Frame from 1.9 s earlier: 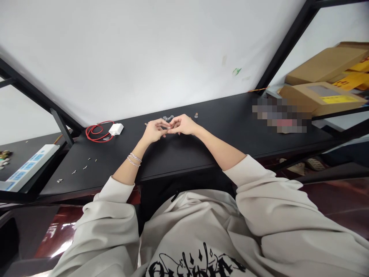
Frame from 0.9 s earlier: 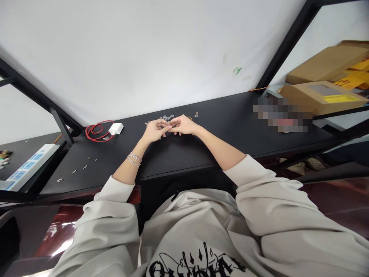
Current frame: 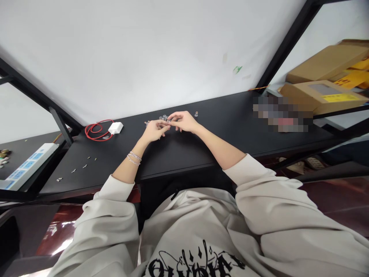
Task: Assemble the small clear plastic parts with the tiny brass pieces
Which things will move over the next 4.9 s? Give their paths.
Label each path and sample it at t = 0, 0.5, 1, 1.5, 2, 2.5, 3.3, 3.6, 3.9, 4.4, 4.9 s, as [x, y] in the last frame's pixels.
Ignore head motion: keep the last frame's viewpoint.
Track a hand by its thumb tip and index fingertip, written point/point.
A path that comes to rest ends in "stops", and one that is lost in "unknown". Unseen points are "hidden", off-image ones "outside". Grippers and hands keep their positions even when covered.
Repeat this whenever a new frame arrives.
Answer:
small clear plastic assembly: [168, 123] [170, 127] [170, 127] [171, 126] [171, 128] [160, 124] [161, 126] [167, 128] stops
left hand: [171, 127]/[170, 126] [166, 130]/[168, 129] [166, 129]/[167, 129] [168, 131]/[173, 126] [170, 130]/[170, 127] [160, 127]/[159, 125] [160, 128]/[161, 125] [166, 130]/[166, 129] stops
right hand: [166, 124]/[167, 120] [170, 127]/[171, 127] [171, 125]/[172, 125] [183, 112]/[180, 112] [190, 106]/[188, 105] [180, 119]/[179, 116] [173, 122]/[171, 113] [174, 121]/[172, 119] [184, 111]/[181, 111] [178, 122]/[178, 122] [182, 115]/[180, 115]

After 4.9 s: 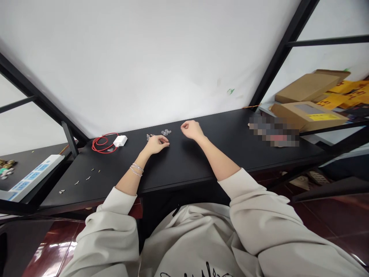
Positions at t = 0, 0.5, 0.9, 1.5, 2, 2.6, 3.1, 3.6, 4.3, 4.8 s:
right hand: [183, 130]/[181, 130] [189, 135]/[192, 132] [182, 131]/[182, 130] [173, 138]/[170, 139] [170, 140]/[171, 140] [169, 140]/[171, 140] [169, 142]/[169, 138] stops

